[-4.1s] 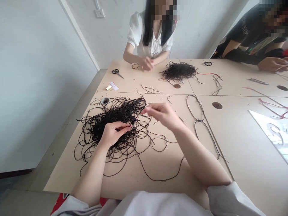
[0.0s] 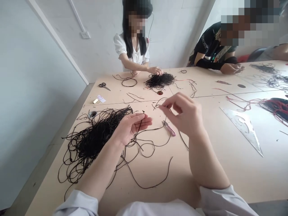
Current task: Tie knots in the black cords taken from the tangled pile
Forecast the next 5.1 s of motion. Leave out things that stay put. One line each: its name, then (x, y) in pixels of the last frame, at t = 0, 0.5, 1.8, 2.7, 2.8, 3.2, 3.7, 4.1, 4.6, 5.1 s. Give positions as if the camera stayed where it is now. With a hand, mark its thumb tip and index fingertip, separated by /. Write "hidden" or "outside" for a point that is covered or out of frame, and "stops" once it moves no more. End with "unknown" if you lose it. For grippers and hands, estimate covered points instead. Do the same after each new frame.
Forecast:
black knotted cord: (142, 127) (136, 128) (148, 129) (145, 129) (145, 129) (146, 135) (147, 133) (146, 129) (141, 131) (143, 131)
left hand: (144, 115)/(146, 115) (135, 108)/(138, 108) (145, 120)/(147, 127) (142, 121)/(144, 124) (138, 117)/(140, 119) (135, 114)/(137, 114) (137, 113)/(140, 114) (136, 110)/(140, 107) (139, 112)/(138, 110) (146, 119)/(149, 116)
right hand: (164, 106)/(166, 107) (144, 136)/(146, 136) (151, 120)/(147, 121) (145, 123)/(143, 118) (144, 126)/(143, 124) (141, 125)/(143, 126) (141, 120)/(142, 122) (143, 114)/(148, 119) (143, 115)/(142, 112) (151, 107)/(152, 109)

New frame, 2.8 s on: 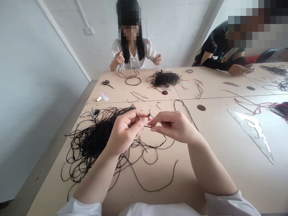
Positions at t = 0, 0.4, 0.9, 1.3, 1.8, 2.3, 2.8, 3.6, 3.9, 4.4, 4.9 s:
black knotted cord: (155, 132) (155, 138) (156, 135) (155, 131) (150, 133) (151, 133) (170, 115) (179, 108) (173, 106) (171, 104) (167, 105)
left hand: (148, 119)/(150, 121) (145, 115)/(146, 116) (147, 113)/(149, 115) (145, 110)/(149, 108) (148, 113)/(147, 110) (155, 120)/(159, 117) (154, 131)/(160, 128) (152, 121)/(153, 123) (147, 117)/(147, 122) (148, 116)/(149, 112) (145, 115)/(146, 115)
right hand: (153, 128)/(152, 126) (149, 126)/(151, 127) (150, 121)/(150, 123) (152, 116)/(156, 121) (152, 116)/(151, 113) (162, 108)/(161, 110) (203, 92)/(201, 94) (217, 91)/(215, 92) (208, 91)/(206, 93) (202, 91)/(200, 93) unknown

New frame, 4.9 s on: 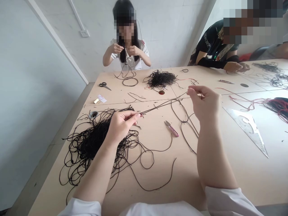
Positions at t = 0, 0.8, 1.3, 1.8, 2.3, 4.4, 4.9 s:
black knotted cord: (162, 105) (157, 106) (148, 104) (147, 103) (151, 105) (158, 128) (159, 127)
left hand: (140, 115)/(142, 115) (142, 114)/(144, 115) (125, 113)/(125, 115) (122, 112)/(123, 116) (127, 118)/(128, 124) unknown

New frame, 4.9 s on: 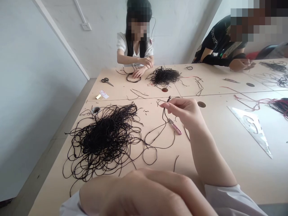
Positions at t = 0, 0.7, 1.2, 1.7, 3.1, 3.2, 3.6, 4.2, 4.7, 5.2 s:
black knotted cord: (165, 123) (163, 117) (159, 114) (146, 116) (147, 121) (148, 117) (155, 113) (148, 107) stops
left hand: (177, 206)/(190, 157) (168, 122)/(165, 112) (159, 115)/(159, 127) (146, 107)/(153, 109) (145, 124)/(144, 133) (145, 123)/(146, 131) (151, 124)/(155, 124) (144, 106)/(145, 106) (151, 111)/(145, 102) (151, 110)/(139, 108)
right hand: (163, 105)/(167, 113) (174, 100)/(170, 107) (173, 96)/(171, 100) (154, 122)/(148, 124) (151, 119)/(148, 119) (156, 113)/(152, 113) (167, 103)/(163, 103) (175, 99)/(167, 94) (148, 111)/(148, 113) (150, 108)/(150, 108)

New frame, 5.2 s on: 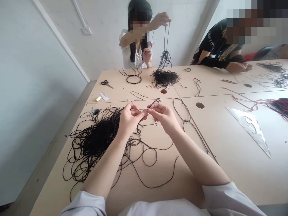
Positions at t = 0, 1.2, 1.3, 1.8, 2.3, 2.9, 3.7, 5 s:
black knotted cord: (149, 108) (151, 117) (151, 120) (153, 122) (154, 122) (155, 122) (154, 119) (155, 122)
left hand: (150, 111)/(138, 110) (152, 118)/(153, 120) (152, 120)/(153, 122) (153, 123)/(153, 124) (155, 126)/(155, 125) (155, 128)/(155, 129) (153, 123)/(152, 125) (155, 124)/(155, 127)
right hand: (149, 109)/(150, 109) (151, 115)/(154, 122) (153, 118)/(155, 125) (157, 132)/(155, 132) (159, 128)/(155, 124) (158, 128)/(153, 126) (155, 115)/(155, 119) (161, 117)/(161, 121)

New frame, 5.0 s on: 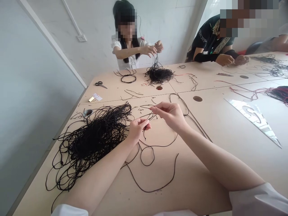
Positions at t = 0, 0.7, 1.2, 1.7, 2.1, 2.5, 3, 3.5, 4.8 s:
black knotted cord: (148, 116) (149, 118) (151, 118) (155, 121) (155, 122) (150, 120) (149, 120) (152, 120) (151, 119)
left hand: (150, 120)/(150, 123) (151, 124)/(151, 125) (152, 125)/(152, 126) (155, 127)/(154, 129) (155, 127)/(153, 130) (150, 125)/(149, 127) (149, 124)/(149, 126) (152, 123)/(152, 125) (151, 121)/(150, 124)
right hand: (153, 108)/(154, 113) (149, 129)/(150, 120) (154, 124)/(153, 123) (158, 117)/(155, 120) (163, 114)/(162, 116) (154, 124)/(158, 128) (151, 131)/(151, 128) (157, 122)/(155, 124) (157, 120)/(155, 119)

